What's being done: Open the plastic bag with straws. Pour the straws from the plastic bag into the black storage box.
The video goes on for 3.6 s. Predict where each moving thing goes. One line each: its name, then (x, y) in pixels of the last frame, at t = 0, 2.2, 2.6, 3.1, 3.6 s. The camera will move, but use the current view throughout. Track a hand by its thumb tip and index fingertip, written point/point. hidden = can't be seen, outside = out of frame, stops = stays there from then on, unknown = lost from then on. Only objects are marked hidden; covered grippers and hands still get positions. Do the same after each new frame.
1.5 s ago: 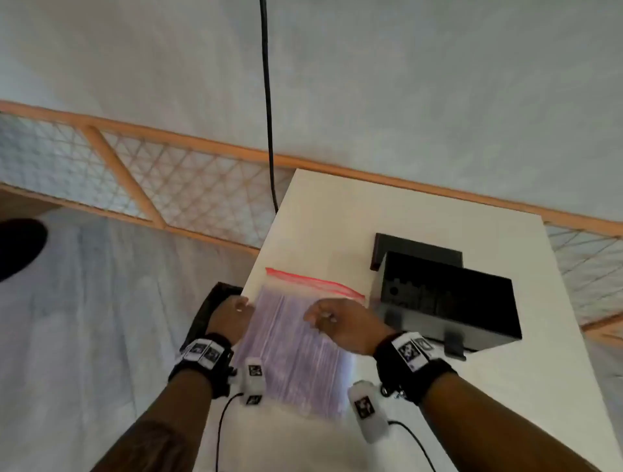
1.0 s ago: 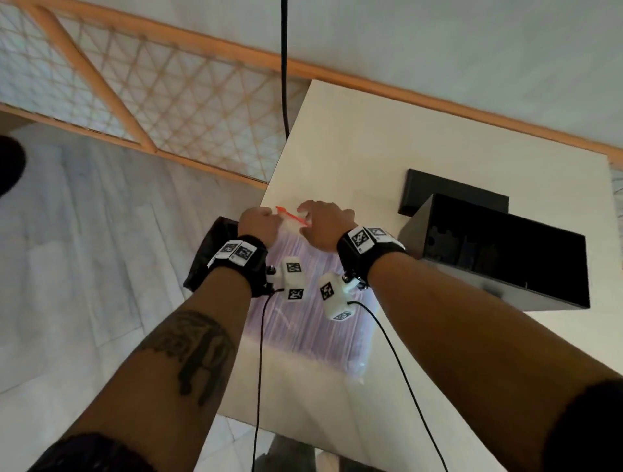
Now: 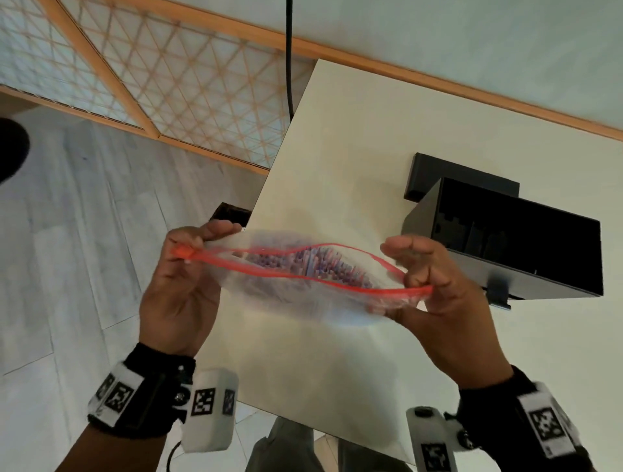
clear plastic bag with red zipper: (304, 284) (332, 292) (342, 273) (456, 229) (519, 234)
bundle of pink and blue striped straws: (307, 271) (333, 257) (353, 228) (461, 200) (501, 228)
left hand: (201, 246)/(202, 240) (336, 306)/(317, 280) (366, 307)/(340, 248) (446, 276)/(454, 193) (520, 268)/(494, 219)
right hand: (378, 302)/(410, 297) (316, 313)/(332, 267) (330, 290)/(332, 266) (393, 263)/(388, 254) (456, 215)/(414, 206)

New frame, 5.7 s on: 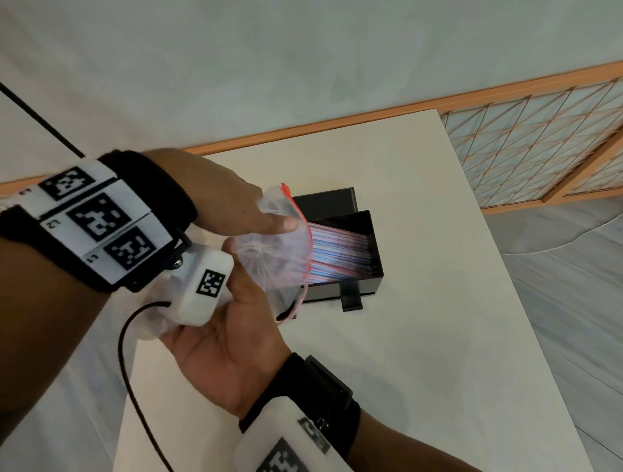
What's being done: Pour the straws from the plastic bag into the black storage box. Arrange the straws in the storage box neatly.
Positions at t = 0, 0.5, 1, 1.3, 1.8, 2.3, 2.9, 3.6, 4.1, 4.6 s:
clear plastic bag with red zipper: (261, 263) (165, 283) (49, 308) (121, 320) (157, 315) stops
bundle of pink and blue striped straws: (316, 255) (303, 256) (287, 257) (287, 257) (287, 257) (281, 257) (288, 257) stops

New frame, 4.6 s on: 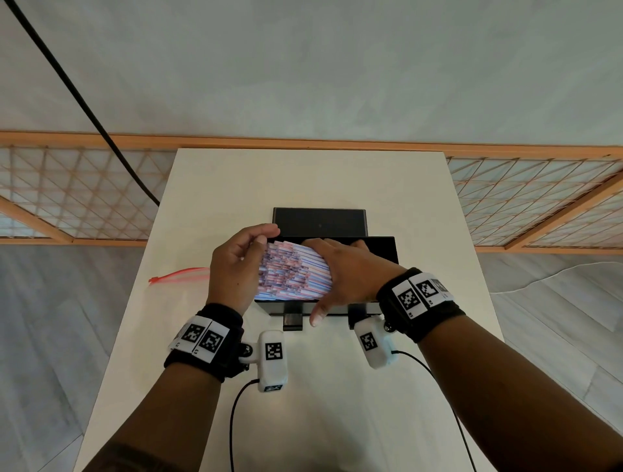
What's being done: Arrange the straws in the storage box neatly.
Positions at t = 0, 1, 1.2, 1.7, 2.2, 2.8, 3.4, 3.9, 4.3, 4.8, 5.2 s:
left hand: (257, 238)/(273, 231) (253, 251)/(255, 231) (253, 238)/(251, 224) (255, 237)/(271, 234) (254, 249)/(266, 239) (249, 234)/(268, 226) (241, 232)/(262, 221) (248, 233)/(265, 226) (246, 233)/(266, 222) (240, 224)/(255, 219) (259, 237)/(272, 232)
right hand: (308, 322)/(302, 248) (316, 315)/(318, 237) (314, 315)/(313, 239) (312, 320)/(308, 249) (309, 320)/(304, 251) (303, 318)/(295, 247) (299, 314)/(285, 241) (299, 307)/(283, 250) (298, 300)/(288, 259) (298, 299)/(294, 249) (309, 308)/(309, 256)

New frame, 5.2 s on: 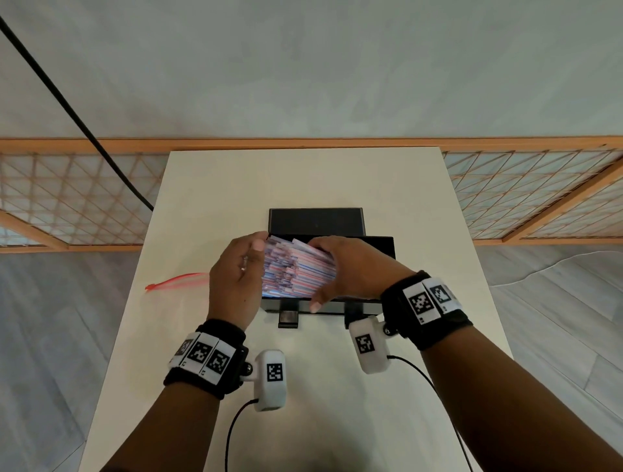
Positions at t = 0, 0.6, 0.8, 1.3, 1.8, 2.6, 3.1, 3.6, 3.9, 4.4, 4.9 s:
bundle of pink and blue striped straws: (306, 271) (301, 272) (298, 269) (294, 271) (293, 272) (297, 271) (303, 270) (298, 272) (295, 272) (291, 272) (289, 276)
left hand: (255, 242)/(268, 235) (256, 242)/(269, 237) (255, 241)/(268, 236) (246, 237)/(263, 227) (243, 235)/(262, 225) (240, 240)/(258, 237) (252, 244)/(267, 239) (258, 245)/(270, 238) (256, 245)/(267, 238) (251, 244)/(266, 232) (246, 241)/(264, 227)
right hand: (308, 312)/(307, 258) (303, 318)/(293, 261) (300, 314)/(286, 258) (292, 312)/(274, 263) (287, 306)/(274, 270) (296, 307)/(287, 253) (296, 313)/(290, 252) (293, 317)/(282, 253) (292, 317)/(279, 257) (290, 313)/(273, 260) (283, 313)/(268, 269)

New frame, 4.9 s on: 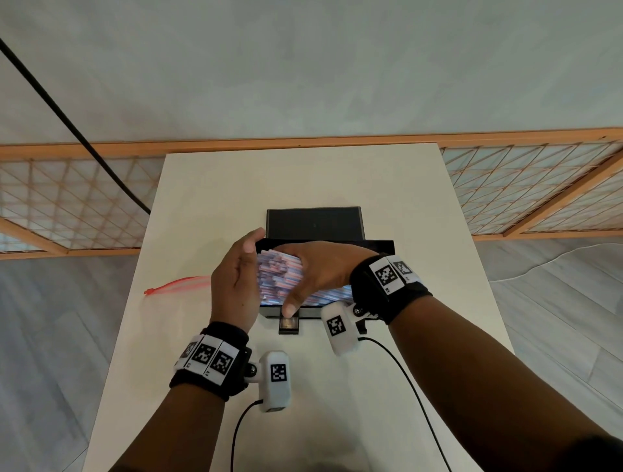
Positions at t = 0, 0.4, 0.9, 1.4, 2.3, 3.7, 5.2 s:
bundle of pink and blue striped straws: (287, 278) (289, 274) (288, 279) (290, 276) (314, 273) (300, 274) (310, 280)
left hand: (243, 244)/(261, 229) (240, 242)/(263, 235) (242, 247)/(261, 236) (242, 252)/(262, 245) (267, 257)/(270, 241) (282, 262)/(278, 245) (271, 267)/(270, 246)
right hand: (281, 316)/(266, 272) (283, 307)/(268, 265) (283, 311)/(269, 271) (284, 305)/(276, 274) (302, 327)/(299, 263) (278, 320)/(263, 265) (295, 321)/(297, 260)

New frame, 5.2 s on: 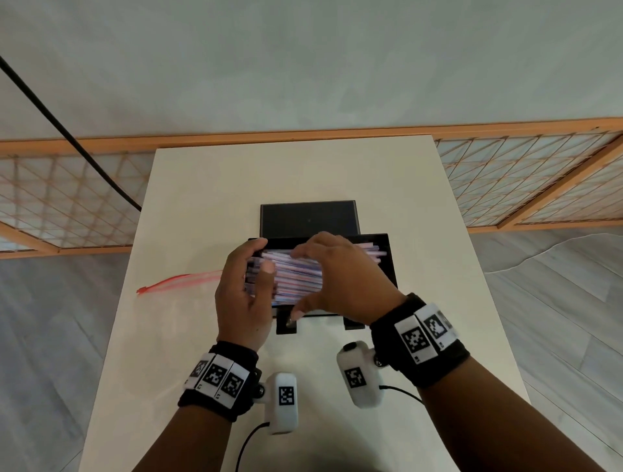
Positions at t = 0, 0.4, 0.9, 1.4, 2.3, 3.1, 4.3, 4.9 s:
bundle of pink and blue striped straws: (305, 275) (325, 261) (325, 258) (293, 275) (291, 279) (314, 270) (327, 264) (327, 263)
left hand: (264, 263)/(263, 242) (286, 264)/(283, 246) (279, 263)/(282, 251) (277, 263)/(285, 252) (264, 266)/(274, 249) (276, 263)/(277, 246) (288, 267)/(282, 251) (288, 271)/(286, 254)
right hand: (290, 317)/(292, 255) (280, 326)/(270, 264) (279, 329)/(268, 273) (279, 329)/(267, 282) (284, 326)/(271, 275) (297, 323)/(295, 279) (275, 328)/(276, 294) (272, 322)/(274, 291)

